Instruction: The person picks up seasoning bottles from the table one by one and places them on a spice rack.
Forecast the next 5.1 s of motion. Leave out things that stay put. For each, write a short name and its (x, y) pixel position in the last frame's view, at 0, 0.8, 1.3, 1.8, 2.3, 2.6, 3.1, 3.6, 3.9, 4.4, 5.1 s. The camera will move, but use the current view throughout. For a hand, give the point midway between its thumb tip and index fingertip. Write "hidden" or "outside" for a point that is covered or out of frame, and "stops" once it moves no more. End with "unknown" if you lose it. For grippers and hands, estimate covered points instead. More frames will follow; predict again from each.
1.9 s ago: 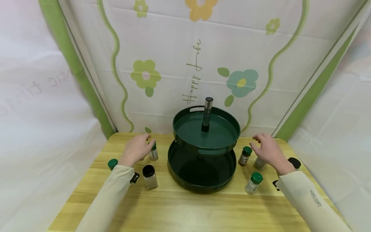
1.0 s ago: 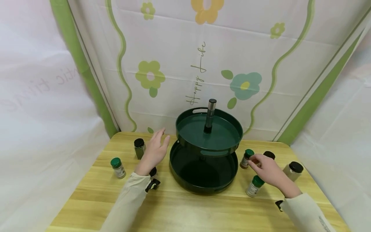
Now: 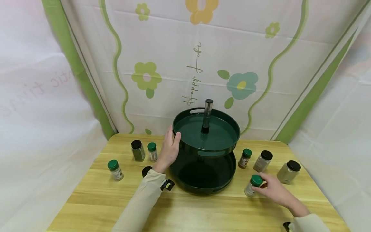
green-capped white seasoning bottle: (253, 186) (252, 185) (251, 171) (250, 160) (250, 148) (250, 141) (249, 133) (245, 129) (242, 128) (238, 126) (232, 129)
right hand: (252, 184) (251, 186) (250, 173) (250, 162) (250, 149) (250, 141) (248, 134) (244, 129) (241, 127) (237, 126) (231, 130)

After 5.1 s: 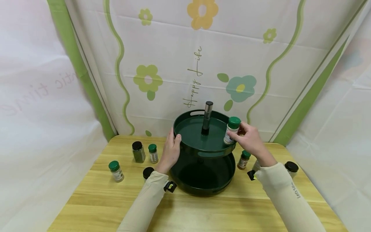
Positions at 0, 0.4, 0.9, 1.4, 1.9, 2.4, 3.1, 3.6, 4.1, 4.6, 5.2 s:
right hand: (231, 131) (229, 133) (228, 135) (229, 133) (231, 131) (238, 131) (251, 139) (254, 147) (252, 153) (249, 155) (248, 156)

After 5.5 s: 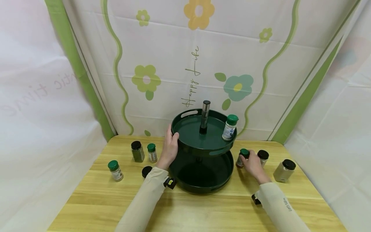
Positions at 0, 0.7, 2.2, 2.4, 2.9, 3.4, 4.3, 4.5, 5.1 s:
green-capped red spice bottle: (242, 158) (242, 158) (242, 153) (243, 151) (244, 145) (248, 138) (250, 128) (249, 126) (241, 124)
right hand: (245, 155) (245, 156) (244, 152) (244, 150) (246, 143) (249, 135) (253, 124) (252, 122) (243, 120)

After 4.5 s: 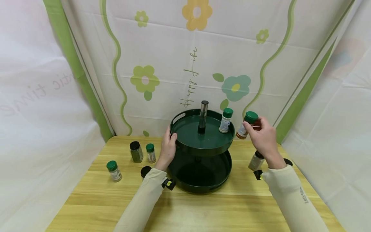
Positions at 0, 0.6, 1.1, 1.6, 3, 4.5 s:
green-capped red spice bottle: (246, 125) (239, 123) (233, 124) (230, 127) (229, 130) (229, 127)
right hand: (249, 122) (240, 120) (233, 121) (231, 124) (229, 128) (251, 135)

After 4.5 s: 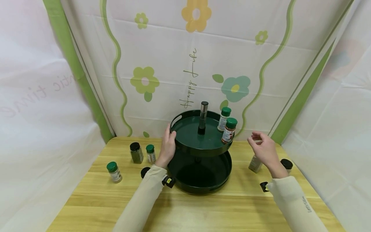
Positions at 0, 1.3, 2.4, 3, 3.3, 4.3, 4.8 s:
right hand: (251, 136) (264, 153) (261, 158) (261, 158) stops

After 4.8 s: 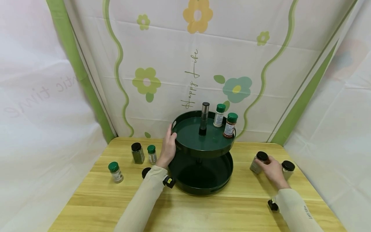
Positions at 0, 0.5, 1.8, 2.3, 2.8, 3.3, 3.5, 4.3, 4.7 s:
black-capped grey spice jar: (259, 162) (258, 163) (256, 161) (255, 157) (253, 153) (252, 150) (252, 148) (255, 139) (256, 133)
right hand: (261, 161) (260, 162) (259, 161) (257, 157) (254, 151) (255, 151) (257, 150) (258, 135) (258, 129)

